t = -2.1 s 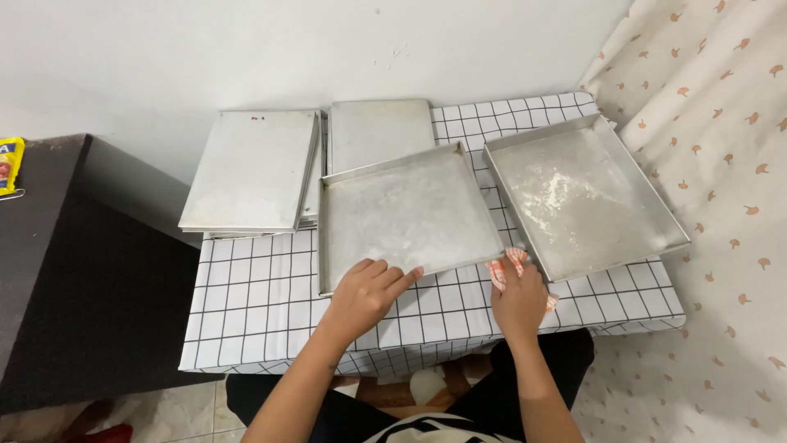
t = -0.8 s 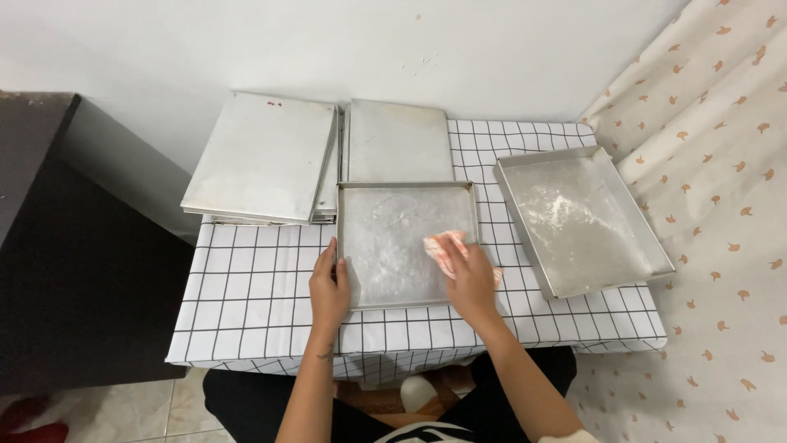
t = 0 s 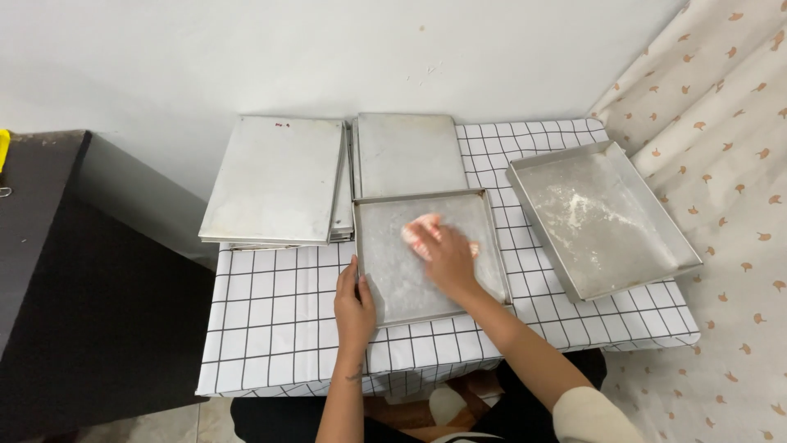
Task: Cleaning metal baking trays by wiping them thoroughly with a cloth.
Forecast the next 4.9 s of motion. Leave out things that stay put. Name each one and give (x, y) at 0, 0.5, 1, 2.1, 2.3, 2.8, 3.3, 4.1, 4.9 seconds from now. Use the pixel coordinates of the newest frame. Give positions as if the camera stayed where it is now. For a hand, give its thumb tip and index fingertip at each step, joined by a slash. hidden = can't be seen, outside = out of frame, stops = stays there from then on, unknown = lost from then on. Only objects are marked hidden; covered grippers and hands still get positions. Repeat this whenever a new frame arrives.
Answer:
orange and white checked cloth: (428, 234) (448, 225) (412, 249) (384, 215) (386, 237) (411, 220) (435, 252) (409, 241) (416, 217)
right hand: (426, 249)/(412, 224) (440, 242)/(438, 213) (412, 267)/(391, 246) (377, 225)/(366, 210) (380, 249)/(368, 234) (405, 238)/(394, 214) (432, 267)/(418, 252) (398, 266)/(391, 234) (403, 232)/(407, 212)

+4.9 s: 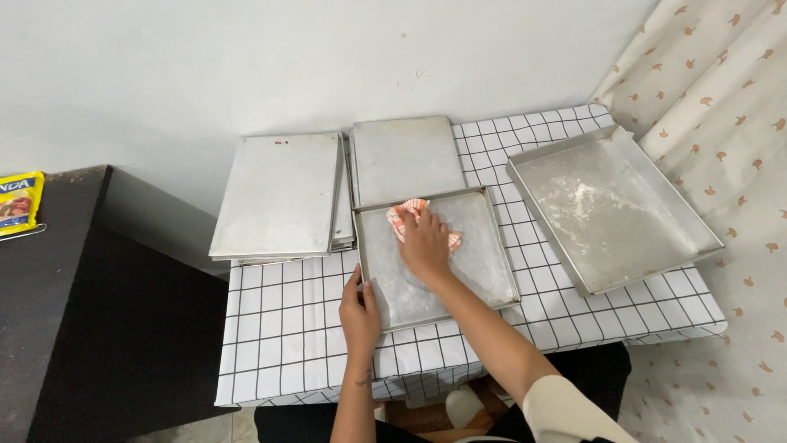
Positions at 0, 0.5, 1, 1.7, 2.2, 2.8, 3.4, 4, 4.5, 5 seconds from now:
orange and white checked cloth: (413, 220) (403, 221) (485, 211) (514, 312) (405, 326) (426, 237) (444, 236) (418, 268) (393, 238) (426, 232)
right hand: (401, 236)/(404, 217) (397, 229)/(388, 213) (474, 212)/(478, 208) (476, 312)/(482, 327) (385, 339)/(392, 327) (420, 249)/(414, 227) (443, 248)/(435, 226) (414, 283)/(400, 264) (387, 253)/(376, 232) (421, 247)/(412, 223)

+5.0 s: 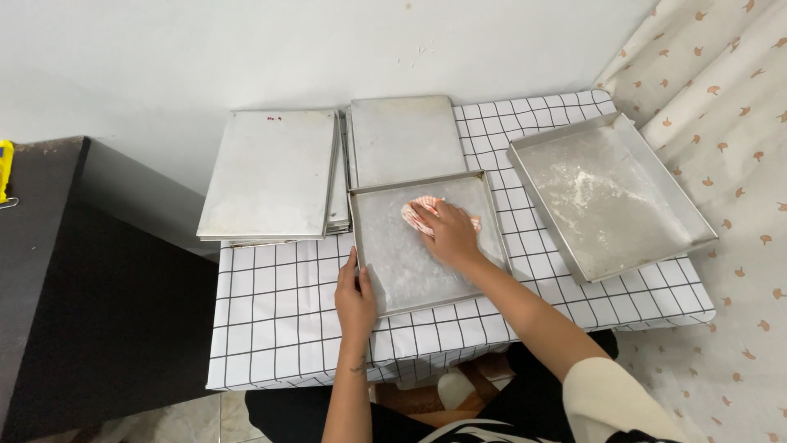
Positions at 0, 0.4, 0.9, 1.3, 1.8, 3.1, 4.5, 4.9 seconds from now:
orange and white checked cloth: (427, 214) (377, 204) (391, 258) (381, 205) (386, 251) (413, 216) (396, 247) (429, 205)
right hand: (420, 229)/(412, 205) (369, 220)/(360, 197) (385, 276)/(373, 258) (374, 218)/(366, 197) (378, 268)/(368, 252) (402, 231)/(397, 205) (389, 266)/(379, 245) (416, 220)/(413, 194)

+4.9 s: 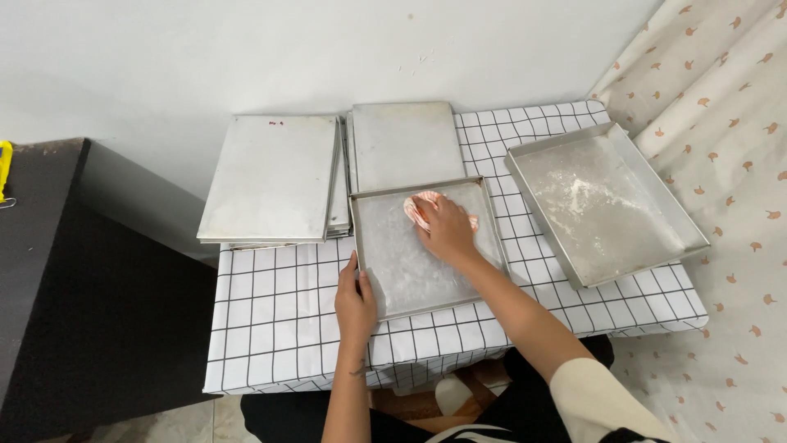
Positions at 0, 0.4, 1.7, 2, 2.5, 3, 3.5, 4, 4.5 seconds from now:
orange and white checked cloth: (429, 210) (384, 239) (431, 210) (376, 219) (449, 206) (378, 223) (437, 208) (421, 215) (386, 223)
right hand: (416, 225)/(413, 199) (376, 259)/(368, 238) (420, 224)/(417, 198) (365, 235)/(359, 211) (436, 219)/(436, 194) (366, 238)/(360, 214) (423, 219)/(426, 194) (408, 228)/(407, 203) (373, 238)/(369, 212)

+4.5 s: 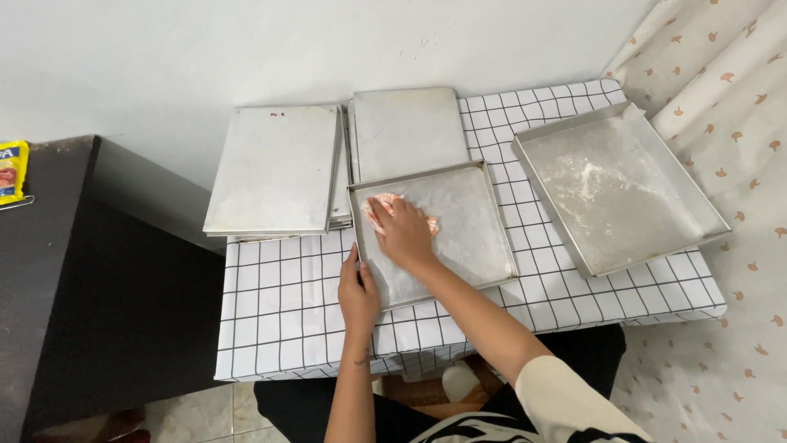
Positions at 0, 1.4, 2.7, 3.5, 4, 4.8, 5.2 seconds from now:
orange and white checked cloth: (389, 212) (436, 194) (437, 299) (413, 204) (436, 218) (435, 214) (384, 217)
right hand: (375, 227)/(371, 201) (424, 206)/(422, 181) (401, 309)/(413, 312) (405, 218)/(401, 195) (432, 232)/(422, 209) (431, 227)/(421, 205) (378, 233)/(368, 213)

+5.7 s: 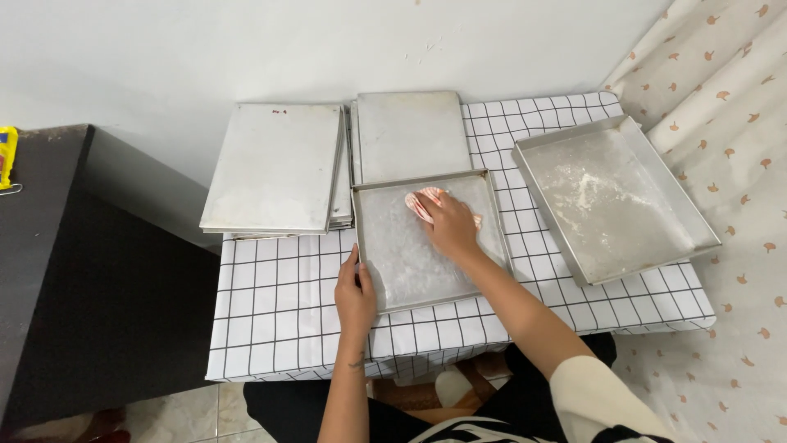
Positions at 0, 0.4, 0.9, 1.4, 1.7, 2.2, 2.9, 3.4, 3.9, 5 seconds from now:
orange and white checked cloth: (430, 206) (401, 224) (413, 203) (433, 224) (418, 202) (436, 221) (427, 230) (409, 211) (437, 200) (404, 230)
right hand: (423, 216)/(417, 195) (397, 240)/(386, 219) (402, 217)/(400, 192) (426, 238)/(420, 216) (408, 214)/(405, 192) (430, 235)/(423, 212) (419, 245)/(410, 222) (400, 225)/(393, 202) (426, 212)/(423, 190) (396, 247)/(385, 225)

